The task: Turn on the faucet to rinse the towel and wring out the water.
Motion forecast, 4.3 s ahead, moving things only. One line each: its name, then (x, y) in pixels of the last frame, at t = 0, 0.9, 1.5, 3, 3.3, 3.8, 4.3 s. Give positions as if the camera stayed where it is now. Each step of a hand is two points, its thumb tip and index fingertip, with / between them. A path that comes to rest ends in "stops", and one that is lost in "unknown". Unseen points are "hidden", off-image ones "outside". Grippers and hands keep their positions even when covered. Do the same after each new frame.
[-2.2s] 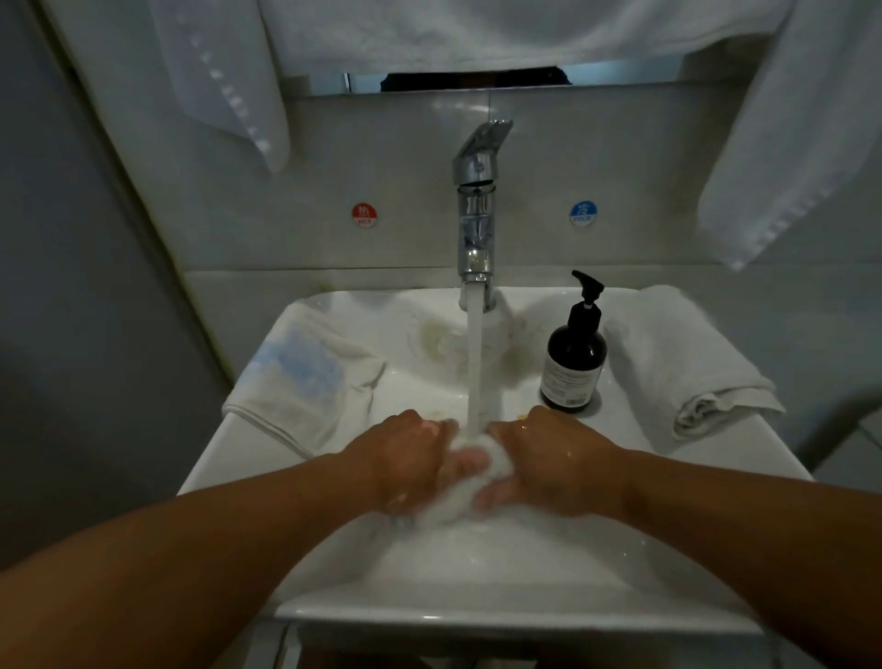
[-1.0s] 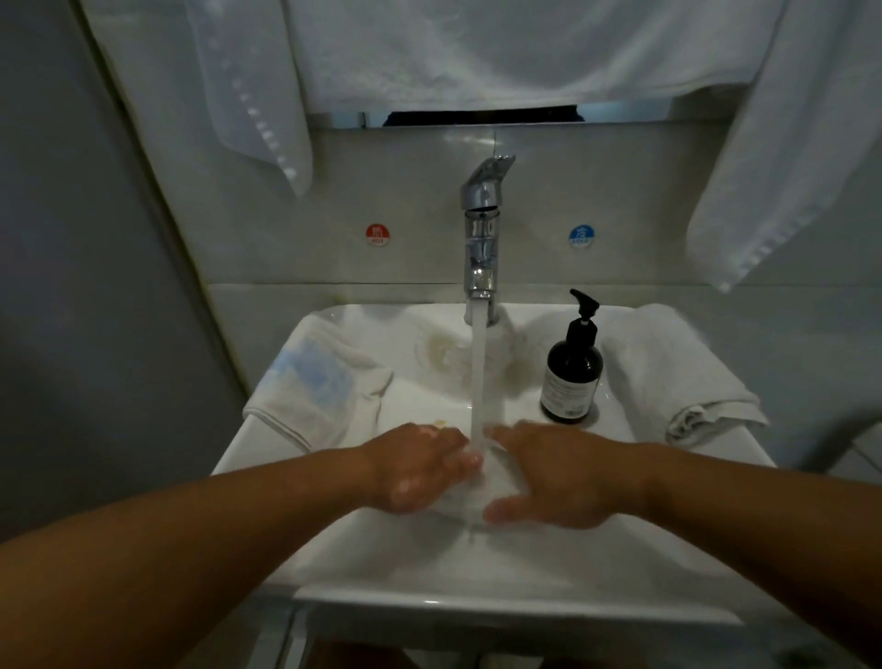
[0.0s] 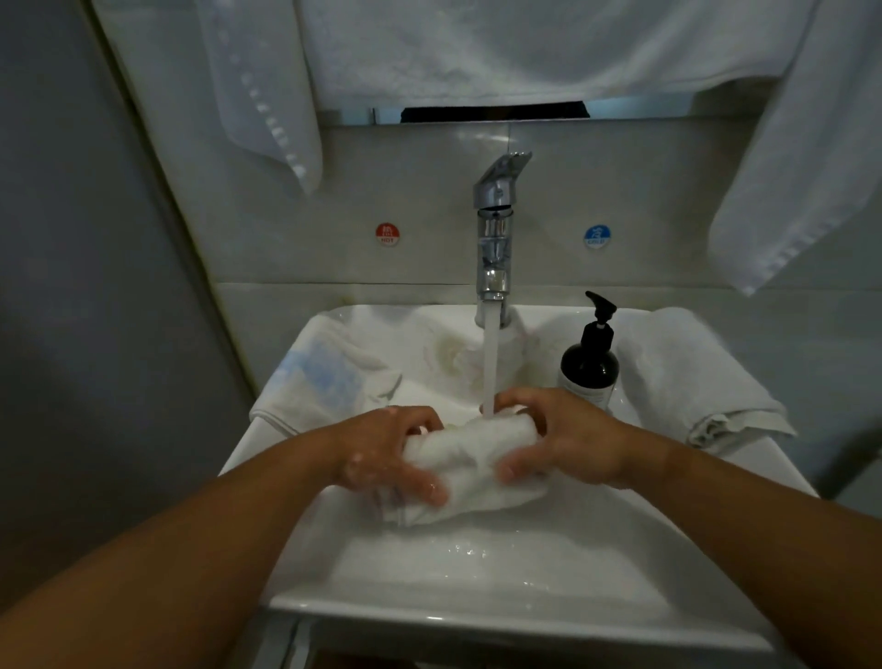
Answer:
wet white towel: (466, 466) (524, 427) (481, 493) (469, 503) (486, 514) (472, 505) (481, 495)
left hand: (450, 496)/(444, 449) (498, 463)/(493, 398) (478, 482)/(480, 444) (492, 479)/(463, 474) (480, 517)/(475, 468) (492, 475)/(475, 459) (502, 481)/(463, 485)
right hand: (492, 477)/(482, 417) (560, 364)/(546, 369) (493, 513)/(485, 458) (478, 528)/(487, 493) (488, 558)/(482, 458) (482, 525)/(483, 451) (483, 527)/(500, 470)

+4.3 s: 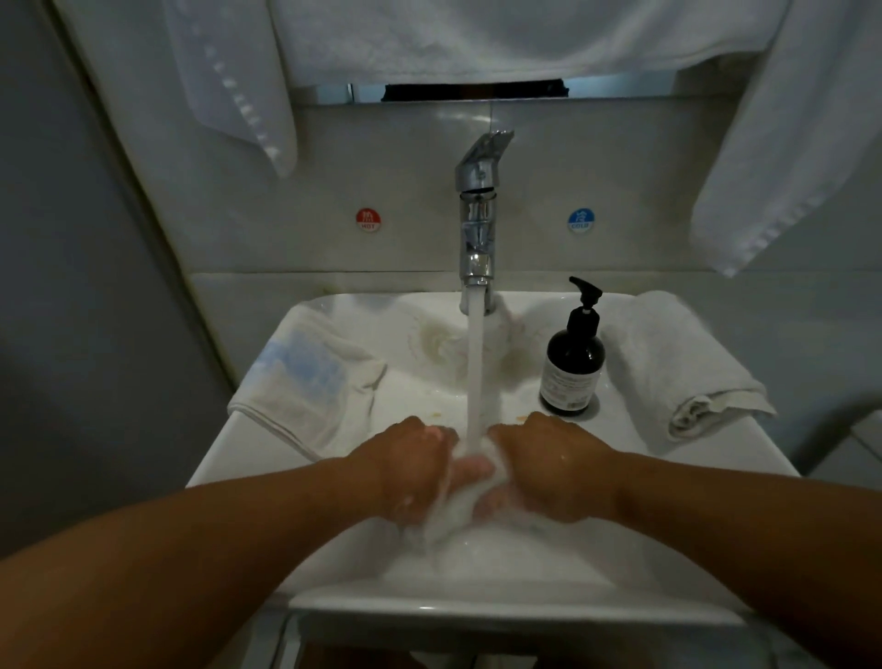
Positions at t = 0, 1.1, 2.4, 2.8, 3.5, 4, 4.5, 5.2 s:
wet white towel: (469, 483) (465, 494) (467, 485) (467, 452) (489, 348) (485, 478) (477, 512) (481, 444)
left hand: (489, 468)/(451, 474) (475, 488)/(464, 442) (471, 484)/(443, 478) (436, 415)/(429, 437) (448, 258)/(437, 249) (448, 418)/(438, 404) (459, 562)/(465, 487) (429, 404)/(437, 407)
right hand: (471, 515)/(487, 457) (470, 555)/(457, 446) (482, 490)/(491, 452) (496, 378)/(521, 415) (561, 179)/(547, 240) (520, 380)/(530, 406) (508, 533)/(497, 495) (494, 417)/(500, 408)

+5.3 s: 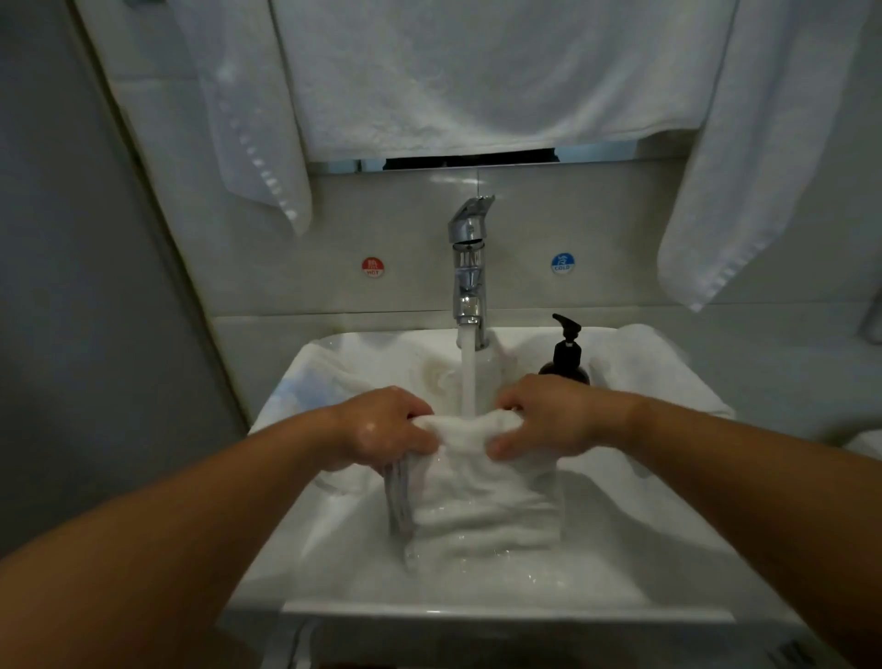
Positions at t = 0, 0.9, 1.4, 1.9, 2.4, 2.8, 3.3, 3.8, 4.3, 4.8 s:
wet white towel: (475, 486) (470, 497) (471, 512) (464, 515) (460, 524) (472, 517) (475, 499) (471, 499) (471, 537) (457, 525)
left hand: (433, 443)/(433, 446) (488, 512)/(466, 486) (483, 543)/(463, 492) (480, 505)/(452, 487) (481, 497)/(470, 461) (469, 540)/(468, 502) (466, 529)/(461, 454) (450, 467)/(453, 449) (476, 534)/(477, 499) (477, 498)/(437, 513)
right hand: (486, 453)/(499, 439) (491, 526)/(472, 451) (474, 563)/(468, 492) (467, 549)/(463, 481) (472, 549)/(470, 460) (476, 552)/(461, 477) (478, 489)/(484, 459) (467, 508)/(491, 484) (470, 590)/(459, 477) (450, 551)/(460, 507)

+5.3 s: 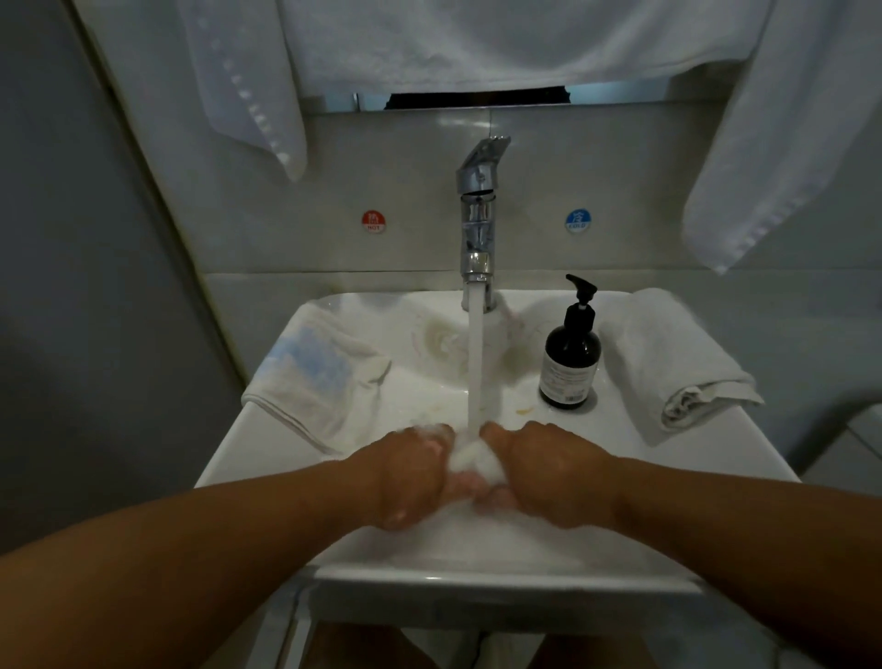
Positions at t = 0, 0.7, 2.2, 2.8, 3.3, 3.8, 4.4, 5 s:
wet white towel: (473, 466) (471, 485) (465, 483) (477, 486) (477, 465) (481, 369) (485, 419) (482, 493)
left hand: (495, 480)/(462, 452) (478, 478)/(472, 439) (469, 472)/(465, 435) (439, 440)/(440, 418) (429, 385)/(435, 386) (432, 211)/(433, 212) (436, 346)/(441, 347) (457, 543)/(449, 513)
right hand: (474, 503)/(477, 437) (469, 529)/(464, 434) (504, 452)/(480, 429) (498, 440)/(500, 419) (506, 389)/(517, 385) (530, 219)/(539, 210) (526, 343)/(529, 338) (517, 546)/(507, 500)

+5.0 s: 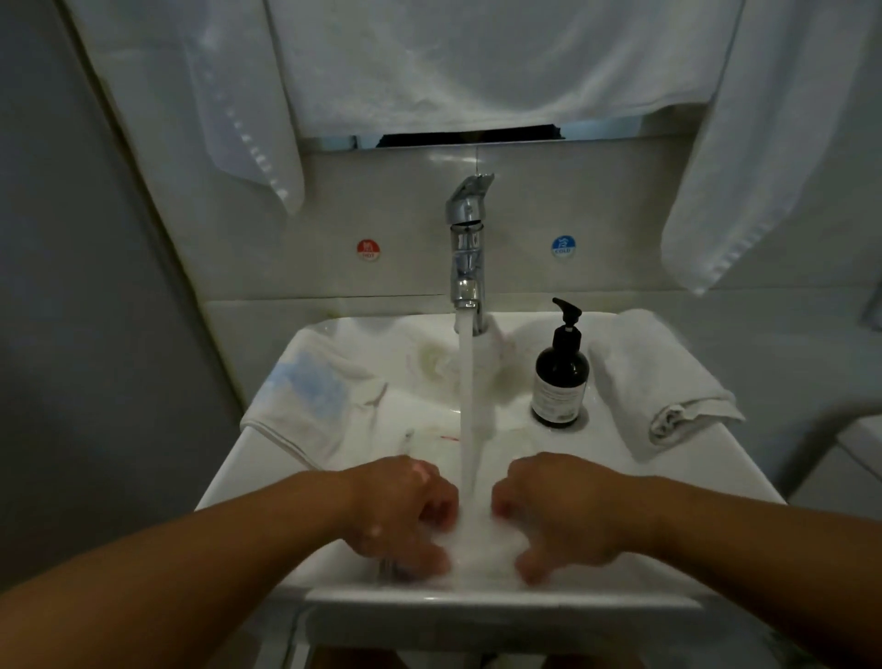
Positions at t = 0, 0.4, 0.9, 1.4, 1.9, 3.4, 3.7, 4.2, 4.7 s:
wet white towel: (475, 513) (470, 471) (470, 497) (468, 506) (462, 527) (465, 507) (467, 490) stops
left hand: (452, 564)/(443, 534) (442, 441)/(434, 452) (456, 469)/(441, 414) (438, 523)/(433, 498) (466, 509)/(461, 506) (469, 535)/(458, 461) (480, 517)/(461, 487) (466, 473)/(460, 472) (455, 500)/(448, 474)
right hand: (510, 566)/(501, 520) (495, 439)/(507, 456) (485, 444)/(487, 425) (509, 525)/(508, 498) (458, 566)/(444, 473) (460, 562)/(462, 455) (462, 534)/(467, 451) (471, 508)/(463, 455) (452, 540)/(468, 453)

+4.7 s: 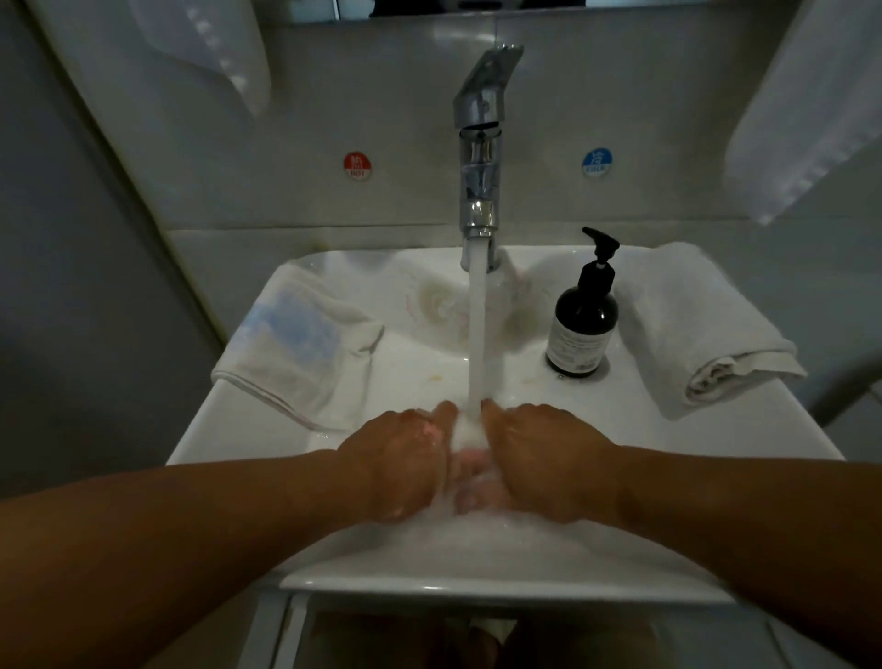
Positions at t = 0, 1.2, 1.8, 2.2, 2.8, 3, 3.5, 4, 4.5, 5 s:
left hand: (460, 457)/(452, 427) (496, 475)/(468, 432) (483, 447)/(468, 420) (496, 461)/(465, 441) (481, 475)/(455, 400) (474, 478)/(455, 410) (466, 420)/(456, 386) (463, 461)/(455, 432) (486, 480)/(469, 411) (484, 461)/(440, 460)
right hand: (457, 501)/(475, 406) (482, 471)/(466, 400) (461, 480)/(457, 421) (459, 491)/(474, 411) (479, 514)/(465, 397) (483, 485)/(474, 402) (477, 461)/(484, 414) (464, 500)/(474, 425) (480, 527)/(465, 401) (465, 499)/(479, 424)

